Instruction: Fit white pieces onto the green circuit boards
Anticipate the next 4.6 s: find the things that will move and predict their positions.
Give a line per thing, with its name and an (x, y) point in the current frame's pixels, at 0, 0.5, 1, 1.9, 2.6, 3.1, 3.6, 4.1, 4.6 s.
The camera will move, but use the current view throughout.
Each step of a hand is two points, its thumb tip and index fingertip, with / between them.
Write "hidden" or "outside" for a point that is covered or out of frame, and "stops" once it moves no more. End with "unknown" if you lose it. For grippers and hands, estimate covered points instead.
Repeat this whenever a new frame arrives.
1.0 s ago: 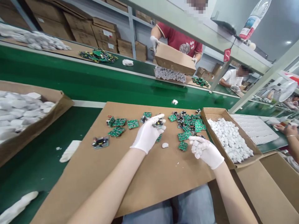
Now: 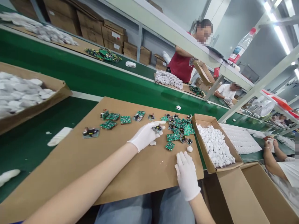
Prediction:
green circuit board: (157, 129) (158, 131) (162, 126) (171, 136) (172, 139) (171, 138) (170, 138) (169, 140) (170, 141)
white putty piece: hidden hidden hidden (182, 134) (177, 139) (173, 140) (172, 140) (172, 141) (172, 142)
left hand: (161, 124)/(165, 122) (161, 128)/(167, 124) (163, 127)/(166, 121) (173, 132)/(178, 133) (176, 145)/(178, 135) (174, 143)/(175, 134) (173, 137)/(176, 135) (173, 144)/(174, 138) (174, 145)/(176, 139)
right hand: (180, 166)/(177, 156) (169, 179)/(170, 160) (164, 179)/(169, 158) (183, 139)/(181, 134) (176, 143)/(175, 140) (183, 147)/(174, 140) unknown

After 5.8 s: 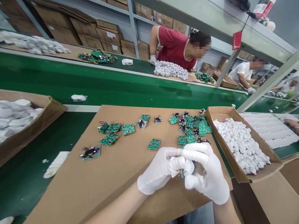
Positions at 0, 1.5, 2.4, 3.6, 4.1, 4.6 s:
green circuit board: (185, 168) (149, 183) stops
green circuit board: (154, 144) (158, 139) (169, 137) (187, 158) (187, 160) (186, 166)
white putty piece: (188, 167) (144, 183) (144, 183) hidden hidden hidden
white putty piece: hidden (166, 156) hidden hidden (191, 155) (190, 157)
left hand: (190, 157)/(182, 177) (164, 142)/(166, 129) (166, 129)/(175, 129) (189, 155)/(192, 148) (190, 160)/(192, 152) (188, 162)/(191, 152)
right hand: (182, 193)/(183, 149) (180, 188)/(181, 160) (179, 197)/(185, 169) (192, 159)/(189, 153) (194, 162)/(186, 153) (195, 166)/(187, 165)

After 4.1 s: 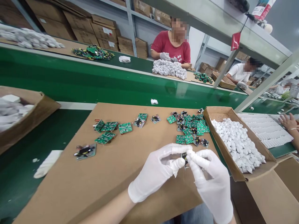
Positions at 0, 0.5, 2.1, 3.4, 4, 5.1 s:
green circuit board: (185, 159) (189, 162) (183, 166) (180, 175) (194, 166) hidden
white putty piece: (190, 154) (189, 155) (185, 162) (182, 175) (194, 165) hidden
left hand: (188, 159)/(190, 151) (186, 161)/(190, 150) (181, 159)/(191, 156) (186, 163)/(183, 178) (173, 135)/(180, 138) (176, 157)/(187, 151)
right hand: (192, 161)/(185, 151) (193, 164)/(185, 163) (192, 185)/(190, 155) (171, 198)/(176, 158) (184, 171)/(190, 148) (212, 161)/(207, 153)

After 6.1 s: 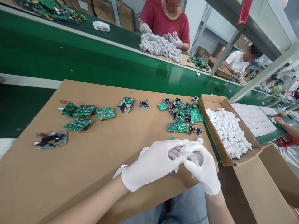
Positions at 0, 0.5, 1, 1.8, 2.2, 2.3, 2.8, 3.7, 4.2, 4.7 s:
white putty piece: (186, 151) (184, 152) (199, 143) (179, 150) (181, 153) (191, 153) hidden hidden hidden hidden
white putty piece: hidden hidden (175, 148) (157, 134) stops
white putty piece: hidden hidden hidden hidden hidden (174, 149) (144, 131) stops
left hand: (182, 157)/(189, 147) (184, 157)/(187, 148) (174, 149)/(179, 148) (177, 152)/(180, 149) (171, 154)/(171, 162) (168, 149)/(169, 158) (148, 126)/(138, 131) (177, 140)/(184, 128) (175, 132)/(184, 132) (176, 135)/(182, 133)
right hand: (186, 159)/(187, 155) (187, 150)/(190, 150) (198, 148)/(200, 143) (179, 150)/(182, 146) (185, 155)/(182, 150) (189, 153)/(186, 148) (187, 172)/(189, 154) (179, 168)/(184, 149) (182, 167)/(185, 148) (183, 171)/(180, 155)

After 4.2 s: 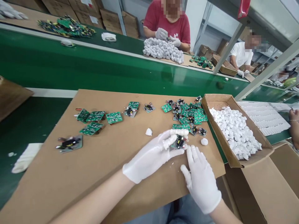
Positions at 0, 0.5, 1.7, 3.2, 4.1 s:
green circuit board: (178, 142) (178, 142) (182, 154) (179, 160) (174, 169)
white putty piece: hidden hidden (186, 157) (179, 161) (174, 170)
left hand: (177, 135)/(186, 134) (179, 138)/(184, 135) (183, 157)/(184, 146) (176, 155)/(186, 147) (187, 167)/(176, 168)
right hand: (187, 168)/(189, 150) (188, 172)/(184, 156) (187, 153)/(188, 159) (192, 186)/(197, 145) (170, 172)/(176, 153)

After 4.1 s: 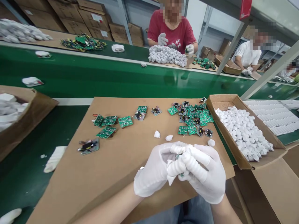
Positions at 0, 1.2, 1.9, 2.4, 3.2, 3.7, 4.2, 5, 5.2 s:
green circuit board: (183, 168) (173, 178) stops
green circuit board: (183, 130) (183, 130) (189, 130) (199, 139) (196, 144) (197, 146) (201, 152) (196, 152) (200, 153)
white putty piece: (184, 169) (168, 178) (168, 178) (168, 178) (168, 178) (168, 178) hidden hidden hidden
white putty piece: (169, 138) hidden hidden (204, 147) (196, 145) (195, 148) (196, 156) stops
left hand: (196, 166)/(185, 168) (153, 128)/(161, 121) (185, 134)/(191, 126) (190, 132)/(196, 130) (196, 152)/(196, 139) (197, 147)/(193, 142) (201, 154)/(196, 148) (194, 152)/(191, 145) (196, 151)/(194, 146)
right hand: (179, 171)/(185, 152) (182, 146)/(174, 145) (189, 170)/(194, 150) (205, 149)/(200, 145) (194, 147)/(193, 148) (210, 176)/(195, 140) (215, 181)/(204, 141) (198, 173)/(196, 147) (192, 175)/(203, 143)

